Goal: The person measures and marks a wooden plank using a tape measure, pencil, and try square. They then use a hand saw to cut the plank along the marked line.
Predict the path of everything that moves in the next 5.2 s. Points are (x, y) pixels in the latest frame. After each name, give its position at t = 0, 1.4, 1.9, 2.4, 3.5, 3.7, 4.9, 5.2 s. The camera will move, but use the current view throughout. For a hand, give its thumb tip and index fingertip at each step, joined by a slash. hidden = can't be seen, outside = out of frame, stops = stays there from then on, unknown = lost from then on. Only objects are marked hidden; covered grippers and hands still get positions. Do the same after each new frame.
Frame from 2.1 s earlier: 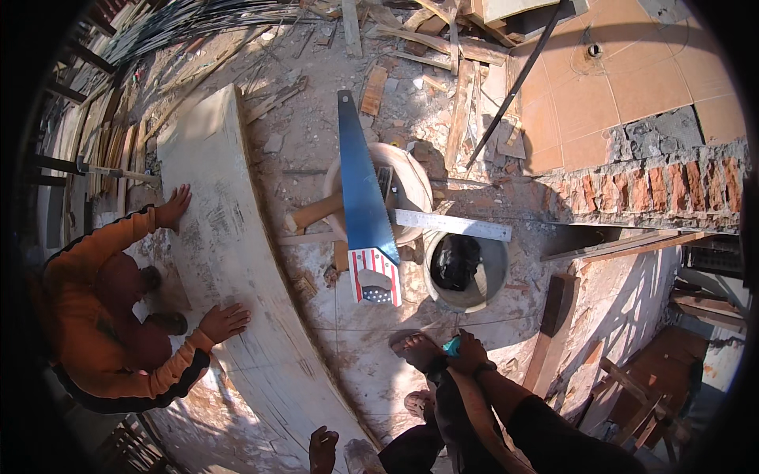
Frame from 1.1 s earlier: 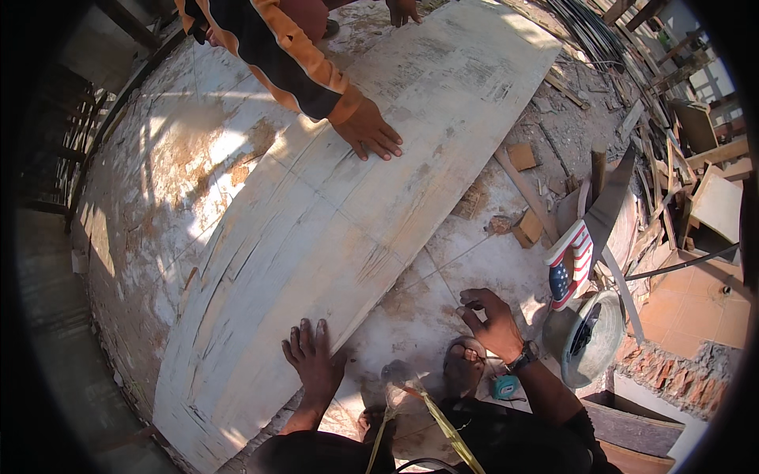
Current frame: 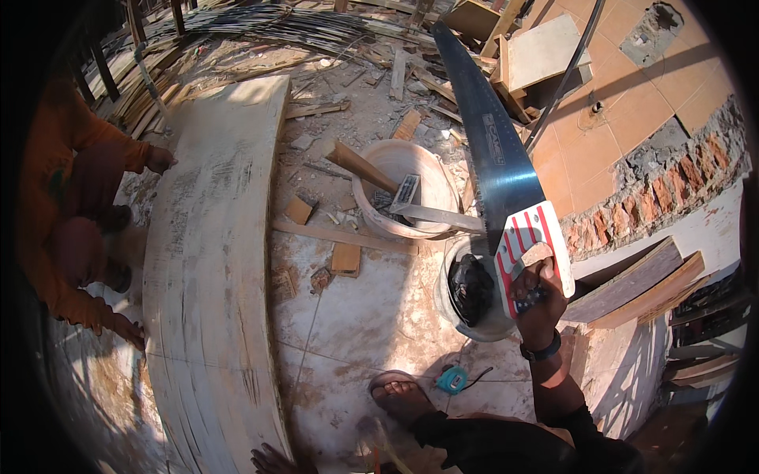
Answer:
large white wooden plank: (211, 296) (211, 296) (211, 296) (211, 296) (211, 296) (211, 296) (211, 296) (196, 394)
hand saw with flag-patterned handle: (508, 184) (368, 311) (359, 296) stops
narrow wooden stick: (470, 190) (470, 190) (470, 190) (461, 172) (487, 141) (296, 307) (356, 319) (369, 359)
left hand: (304, 449)/(265, 442) (338, 422)/(304, 392) (336, 412)/(299, 386) (288, 415)/(245, 398) (262, 461)/(232, 467) (259, 457)/(233, 467) (285, 448)/(310, 425) (267, 470)/(265, 440)
right hand: (546, 263)/(537, 270) (401, 379)/(398, 360) (562, 278)/(562, 278) (445, 208)/(458, 200) (539, 278)/(540, 256) (436, 360)/(425, 329) (457, 365)/(449, 350) (474, 376)/(471, 377)

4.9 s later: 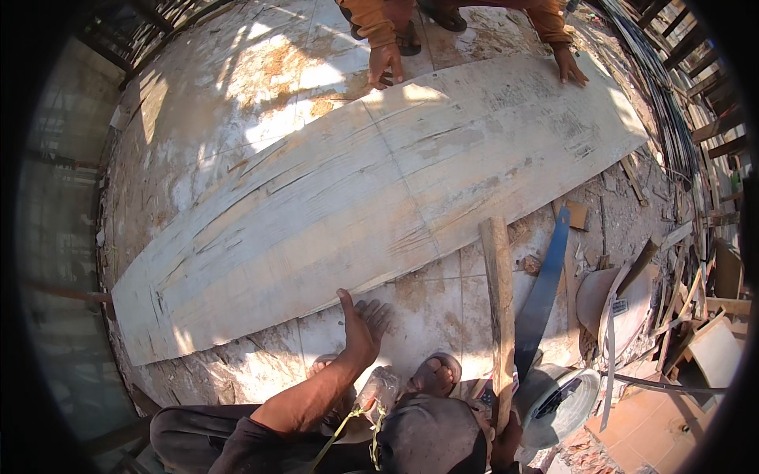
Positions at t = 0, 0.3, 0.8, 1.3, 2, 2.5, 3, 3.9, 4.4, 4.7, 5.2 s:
large white wooden plank: (379, 196) (388, 182) (378, 184) (376, 184) (377, 191) (369, 191) (386, 182) (383, 190) (375, 208) (375, 208) (373, 189)
hand saw with flag-patterned handle: (536, 314) (536, 314) (536, 314) (536, 314) (536, 314) (536, 314) (536, 314) (534, 332) (555, 313) (468, 246) (432, 192)
narrow wooden stick: (500, 314) (458, 337) (431, 341) (418, 286) (414, 281) (405, 283) (400, 288) (400, 288) (400, 288) (400, 288) hidden
left hand: (338, 292)/(364, 303) (294, 276)/(324, 261) (287, 271)/(319, 265) (288, 284)/(320, 270) (297, 282)/(329, 266) (301, 284)/(330, 269) (292, 286)/(322, 273) (302, 279)/(331, 268) (422, 292)/(418, 310) (371, 171)/(362, 178) (357, 96)/(346, 105)
right hand: (487, 420)/(497, 408) (471, 436)/(466, 432) (453, 427)/(466, 407) (413, 295)/(427, 275) (401, 291)/(419, 279) (393, 292)/(410, 282) (433, 357)/(453, 342) (484, 403)/(491, 395) (508, 415)/(516, 411) (484, 361)/(494, 358) (442, 274)/(455, 270)

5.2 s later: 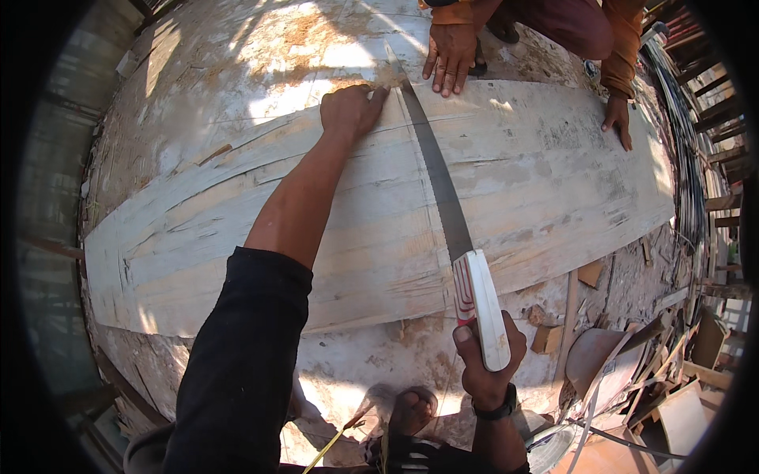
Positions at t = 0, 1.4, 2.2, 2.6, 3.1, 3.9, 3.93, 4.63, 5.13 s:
large white wooden plank: (385, 207) (380, 214) (376, 218) (373, 216) (374, 211) (374, 189) (375, 189) (367, 204) (364, 206)
hand saw with flag-patterned handle: (454, 225) (467, 241) (454, 195) (453, 182) (437, 152) (427, 121) (427, 122) (440, 160) (436, 117)
left hand: (386, 89)/(370, 96) (394, 86)/(363, 97) (393, 87)/(364, 99) (395, 88)/(366, 101) (392, 87)/(365, 99) (404, 211)/(356, 148) (400, 226)/(350, 160) (389, 274)/(356, 167) unknown
right hand: (453, 333)/(468, 329) (467, 344)/(479, 339) (459, 293)/(465, 280) (456, 277)/(460, 274) (440, 234)/(445, 241) (446, 215)/(450, 220) (448, 234)/(451, 233) (454, 235)/(457, 246) (444, 198)/(448, 211)

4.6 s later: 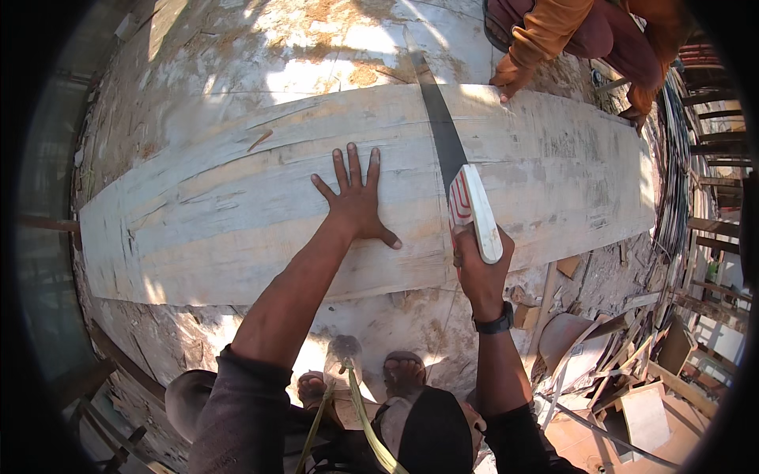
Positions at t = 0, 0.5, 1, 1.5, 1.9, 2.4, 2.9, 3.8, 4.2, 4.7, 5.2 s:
hand saw with flag-patterned handle: (451, 154) (453, 116) (446, 179) (459, 243) (459, 242) (460, 213) (455, 138) (450, 159) (453, 150) (451, 225) (464, 240)
right hand: (462, 226)/(463, 235) (457, 195)/(458, 204) (455, 260)/(458, 258) (461, 321)/(464, 321) (460, 336)/(468, 306) (460, 295)/(465, 301) (456, 225)/(458, 231) (449, 247)/(453, 250) (450, 236)/(453, 240) (456, 314)/(461, 294) (461, 328)/(464, 314)

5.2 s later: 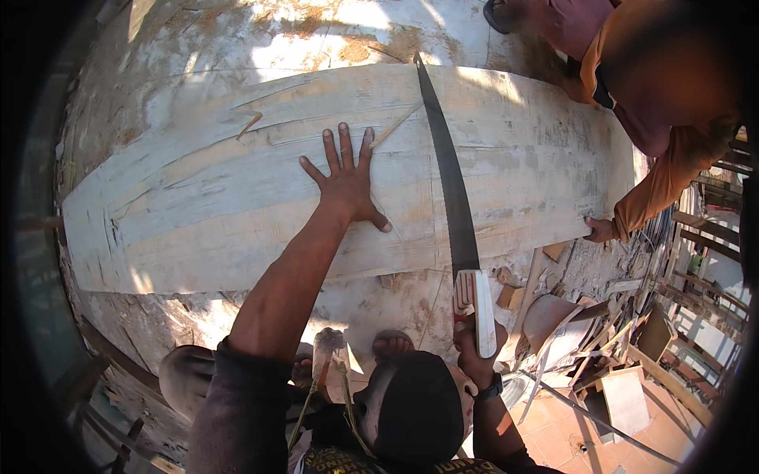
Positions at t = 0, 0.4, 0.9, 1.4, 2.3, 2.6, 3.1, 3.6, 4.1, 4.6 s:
hand saw with flag-patterned handle: (460, 225) (457, 236) (450, 167) (453, 124) (447, 141) (454, 109) (449, 123) (508, 231) (478, 336) (469, 319)
right hand: (456, 311)/(458, 298) (456, 310)/(459, 317) (453, 245)/(457, 258) (449, 219)/(453, 227) (452, 232)/(453, 233) (454, 208)/(456, 213) (450, 205)/(453, 212) (471, 326)/(477, 316) (429, 367)/(435, 358) (425, 360)/(430, 350)

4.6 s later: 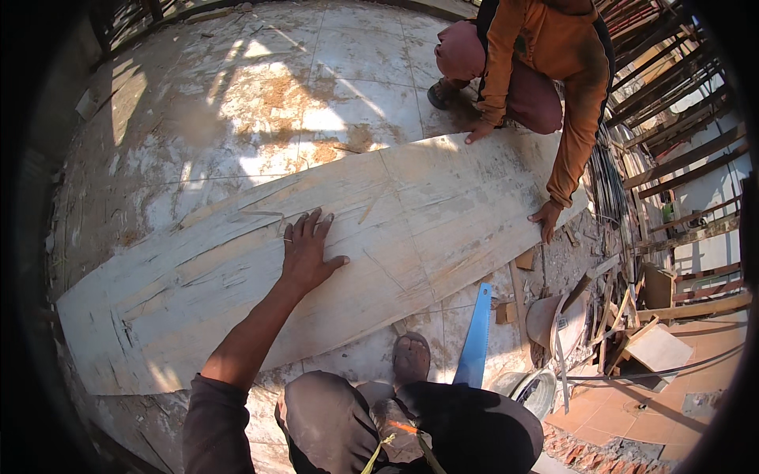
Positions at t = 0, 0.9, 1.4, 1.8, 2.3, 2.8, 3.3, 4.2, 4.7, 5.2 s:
large white wooden plank: (356, 249) (349, 235) (352, 247) (364, 246) (398, 255) (430, 284) (429, 296) (478, 273) (480, 282) (478, 282)
left hand: (341, 263)/(321, 218) (312, 241)/(293, 201) (306, 167)/(279, 190) (304, 160)/(275, 186) (340, 226)/(277, 213) (371, 352)/(297, 287) (380, 335)/(316, 275) (387, 357)/(323, 300) (408, 372)/(335, 320) (406, 369)/(332, 318)
right hand: (450, 392)/(452, 383) (412, 138)/(417, 126) (438, 279)/(461, 264) (438, 273)/(459, 262) (454, 294)/(473, 282) (448, 305)/(472, 296) (443, 314)/(465, 300) (499, 331)/(534, 285) (506, 333)/(518, 297) (512, 329)/(525, 312)

